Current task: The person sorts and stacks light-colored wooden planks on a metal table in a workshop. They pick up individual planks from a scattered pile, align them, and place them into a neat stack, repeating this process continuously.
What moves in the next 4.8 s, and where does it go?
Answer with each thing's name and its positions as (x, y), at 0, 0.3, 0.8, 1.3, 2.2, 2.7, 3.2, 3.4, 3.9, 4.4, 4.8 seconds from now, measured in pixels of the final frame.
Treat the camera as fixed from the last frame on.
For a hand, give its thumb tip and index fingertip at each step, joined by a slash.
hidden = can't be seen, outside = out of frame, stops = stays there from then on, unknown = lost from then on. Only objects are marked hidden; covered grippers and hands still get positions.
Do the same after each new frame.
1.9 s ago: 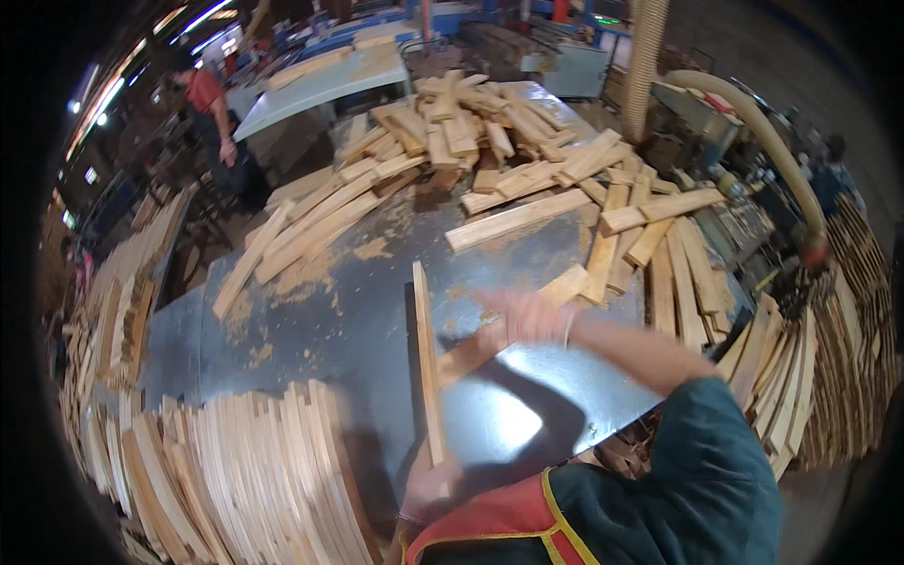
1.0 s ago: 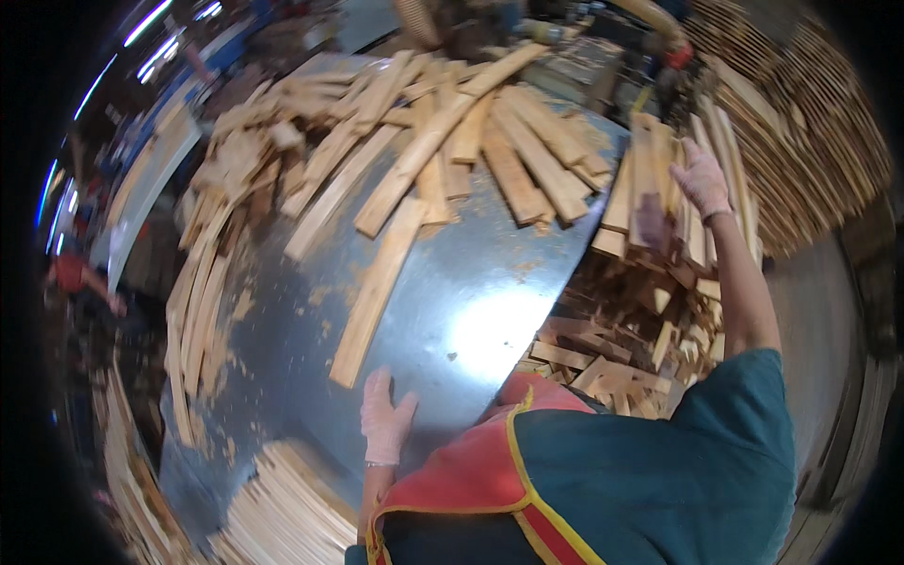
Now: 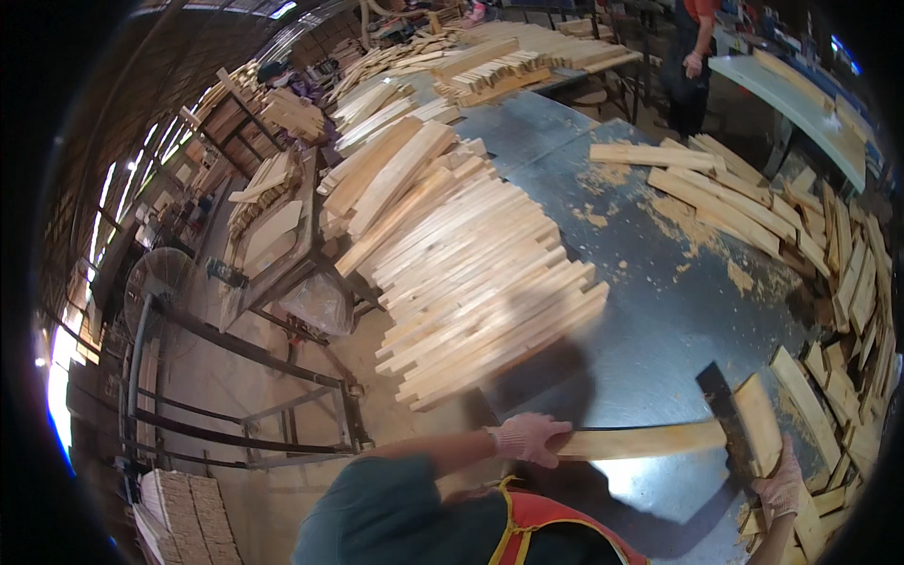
light wooden plank: (636, 442) (600, 409) (601, 386) (552, 346) (545, 355) hidden hidden hidden hidden hidden hidden
light wooden plank: (763, 435) (753, 456) (611, 427) (561, 362) (550, 369) hidden hidden hidden hidden hidden hidden
knotty wooden plank: hidden hidden (764, 517) (764, 517) (676, 452) (611, 395) (603, 409) (617, 415) (637, 408) (504, 258) (474, 241)
light wooden plank: hidden hidden hidden (815, 492) (790, 398) (701, 421) (615, 419) (637, 399) (664, 386) (512, 229) (487, 256)
left hand: (556, 463)/(569, 428) (544, 459)/(557, 444) (550, 456)/(556, 447) (509, 390)/(524, 357) (585, 460)/(622, 420) (568, 413)/(574, 396) (594, 412)/(609, 409) (604, 428)/(607, 413) (623, 443)/(615, 435) (484, 303)/(487, 277) (423, 270)/(416, 248)
right hand: (762, 477)/(788, 430) (772, 427)/(775, 415) (608, 427)/(624, 414) (571, 412)/(586, 393) (759, 460)/(786, 447) (667, 471)/(675, 453) (610, 460)/(606, 445) (605, 442)/(602, 430) (632, 442)/(609, 434) (618, 459)/(634, 444) (671, 483)/(685, 472)

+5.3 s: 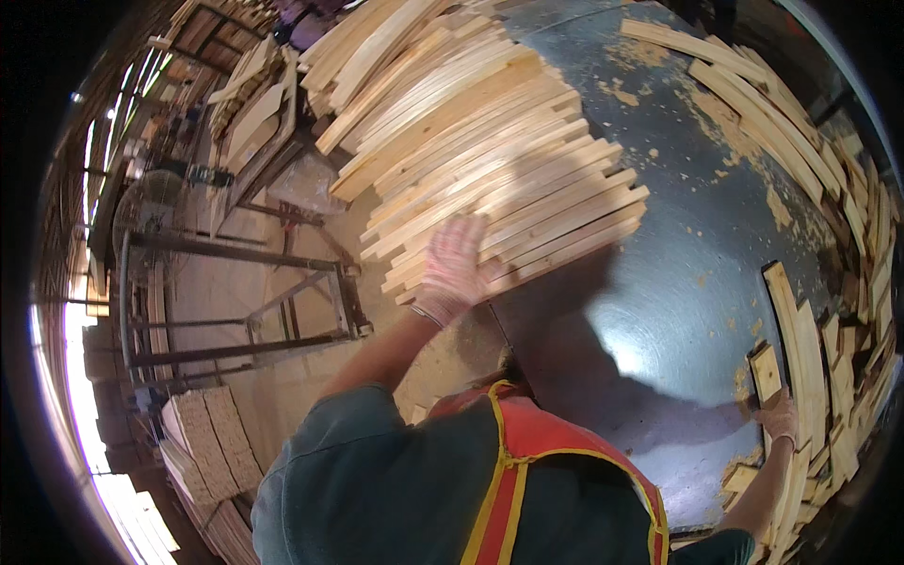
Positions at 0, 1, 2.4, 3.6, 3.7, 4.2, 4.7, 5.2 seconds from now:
light wooden plank: (770, 395) (513, 301) (531, 317) hidden hidden hidden hidden hidden
pale wooden plank: hidden hidden (654, 264) outside outside hidden hidden hidden
curved wooden plank: hidden hidden hidden hidden (791, 478) (802, 377) (765, 330) (693, 318)
left hand: (494, 259)/(472, 216) (385, 223)/(400, 228) (535, 202)/(559, 154) (558, 239)/(577, 200) (565, 253)/(587, 211) (552, 261)/(575, 232) (555, 276)/(579, 244) (581, 295)/(620, 260)
right hand: (759, 416)/(784, 389) (561, 299)/(570, 296) (679, 406)/(736, 368) outside outside (783, 452)/(813, 443) (737, 429)/(768, 404) (701, 440)/(737, 417)

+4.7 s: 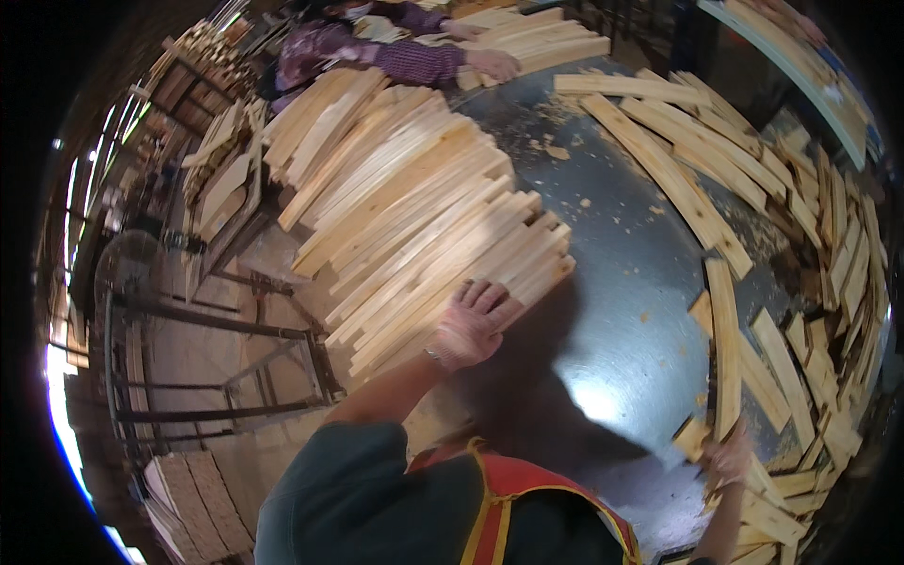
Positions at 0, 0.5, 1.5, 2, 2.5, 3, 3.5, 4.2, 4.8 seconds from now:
curved wooden plank: (726, 346) (641, 353) (502, 318) (502, 318) (502, 318) hidden hidden hidden hidden
light wooden plank: hidden hidden (724, 413) (726, 367) (683, 368) (538, 307) (522, 312) (529, 322) (529, 322)
light wooden plank: hidden hidden (763, 407) (763, 407) (763, 407) (763, 407) (774, 387) (703, 449) (551, 401)
left hand: (498, 334)/(516, 302) (515, 351)/(547, 315) (359, 236)/(352, 197) (454, 368)/(468, 339) (434, 350)/(443, 324) (471, 356)/(478, 325) (462, 349)/(474, 327) (466, 357)/(479, 328) (365, 326)/(337, 305)
right hand: (709, 446)/(739, 416) (667, 465)/(695, 439) (516, 386)/(554, 355) (701, 380)/(737, 354) (701, 349)/(686, 340) (532, 334)/(529, 324) (767, 401)/(791, 388) (684, 467)/(708, 443) (631, 311)/(639, 319)

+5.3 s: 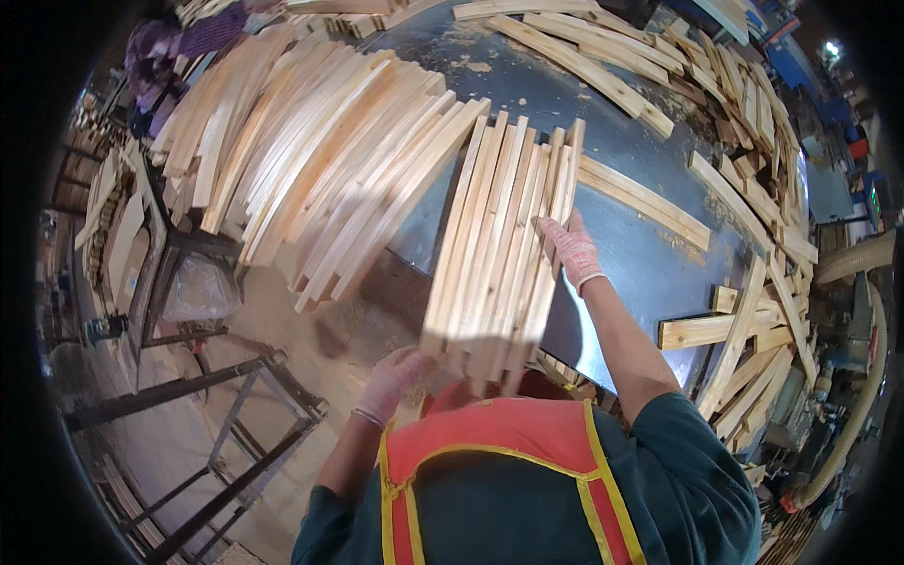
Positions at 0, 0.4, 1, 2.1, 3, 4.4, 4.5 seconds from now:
light wooden plank: (558, 240) (573, 220) hidden hidden hidden hidden hidden
bundle of wooden planks: (501, 247) (499, 245) (650, 93) (499, 233) (470, 214) (465, 219) (463, 219)
left hand: (410, 342)/(411, 333) (463, 230)/(425, 220) (600, 124)/(519, 50) (323, 192)/(292, 153) (316, 183)/(296, 153) (334, 285)/(362, 287) (340, 283)/(361, 281)
right hand: (544, 221)/(561, 207) (536, 233)/(554, 223) (670, 173)/(674, 156) (505, 274)/(540, 254) (483, 270)/(505, 253) (518, 261)/(524, 247) (523, 260)/(533, 244)

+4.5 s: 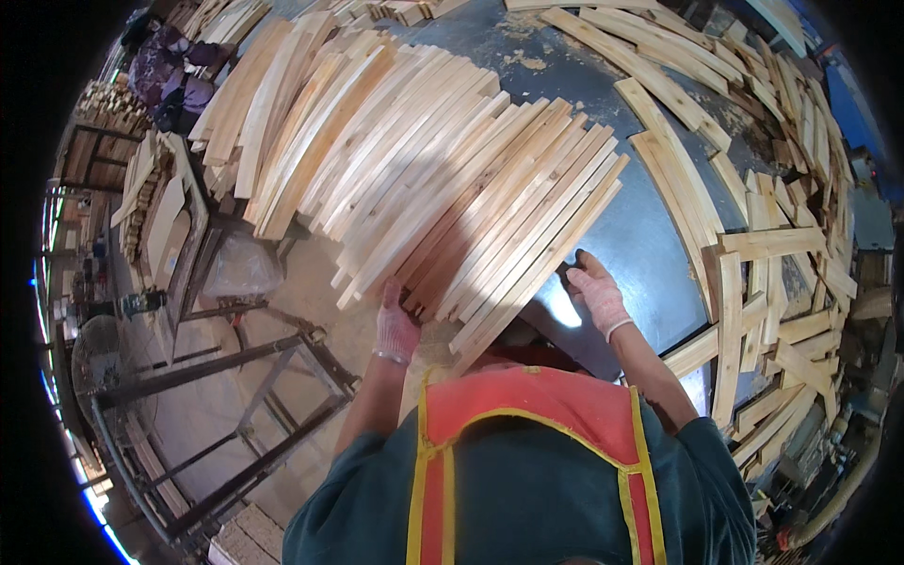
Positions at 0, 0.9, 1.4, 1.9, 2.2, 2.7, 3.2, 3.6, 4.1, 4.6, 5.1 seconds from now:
bundle of wooden planks: (516, 226) (508, 231) (510, 220) (527, 228) (538, 230) (420, 159) (403, 148) (402, 145) (390, 134) stops
light wooden plank: hidden hidden hidden hidden hidden hidden hidden hidden (656, 229) (541, 171) (466, 174)
orange-tinted wooden plank: (675, 212) (675, 212) (675, 212) (675, 212) (675, 212) (675, 212) (675, 212) (675, 212) (675, 212) (573, 163) (589, 152)
left hand: (387, 279)/(409, 275) (346, 293)/(333, 280) (337, 275)/(359, 266) (454, 246)/(444, 244) (499, 222)/(469, 213) (381, 112)/(363, 97) (347, 124)/(343, 107) (346, 116)/(334, 100) (553, 285)/(566, 240) (488, 226)/(488, 188) (460, 220)/(467, 195)
right hand: (571, 271)/(583, 253) (607, 112)/(595, 113) (540, 284)/(551, 270) (572, 272)/(595, 259) (574, 262)/(569, 256) (465, 179)/(464, 175) (417, 183)/(431, 183) (512, 234)/(534, 193) (655, 285)/(685, 253) (576, 218)/(606, 184) (591, 172)/(621, 163)

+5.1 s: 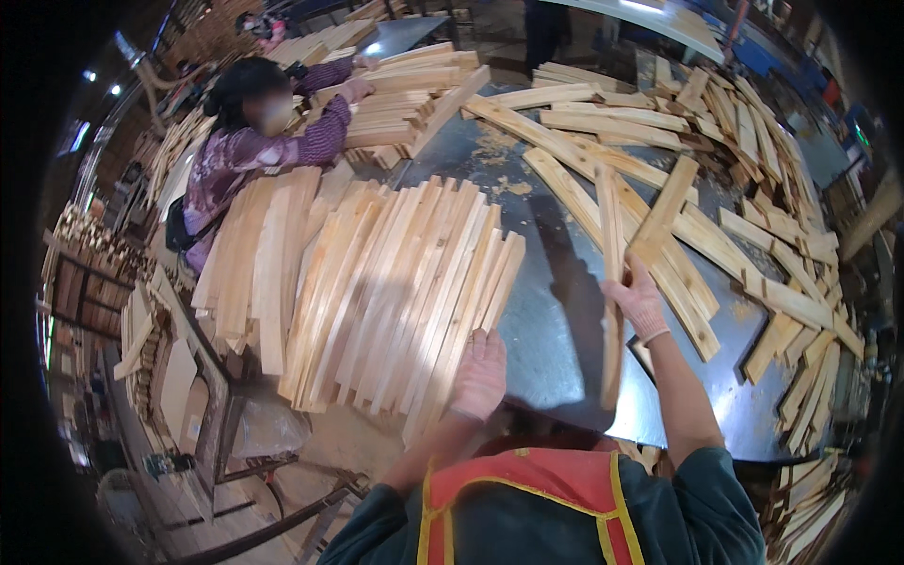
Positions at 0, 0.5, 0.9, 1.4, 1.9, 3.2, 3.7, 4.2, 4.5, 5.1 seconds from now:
orange-tinted wooden plank: (612, 282) (494, 310) (498, 298) hidden hidden hidden hidden hidden hidden hidden
light wooden plank: (664, 212) (664, 212) (639, 205) (578, 229) (556, 295) (507, 318) hidden hidden hidden hidden
light wooden plank: hidden (761, 274) (761, 274) (657, 264) (623, 316) (580, 286) (526, 315) (518, 306) hidden hidden
light wooden plank: hidden hidden hidden hidden hidden (682, 241) (650, 298) (529, 307) (527, 317) (532, 317)
knotty wooden plank: (572, 205) (572, 205) (572, 205) (572, 205) (572, 205) (572, 205) (572, 205) (572, 205) (569, 225) (615, 328)
left hand: (497, 363)/(494, 337) (483, 361)/(492, 332) (511, 359)/(499, 323) (552, 320)/(526, 285) (549, 382)/(536, 366) (554, 360)/(542, 331) (498, 383)/(483, 348) (508, 391)/(502, 356) (501, 397)/(503, 359) (515, 393)/(511, 356)
right hand: (601, 285)/(620, 263) (556, 289)/(568, 272) (595, 285)/(608, 259) (679, 287)/(677, 254) (616, 298)/(611, 307) (689, 257)/(695, 223) (655, 329)/(649, 312) (542, 332)/(541, 315) (594, 281)/(600, 262) (583, 369)/(577, 356)

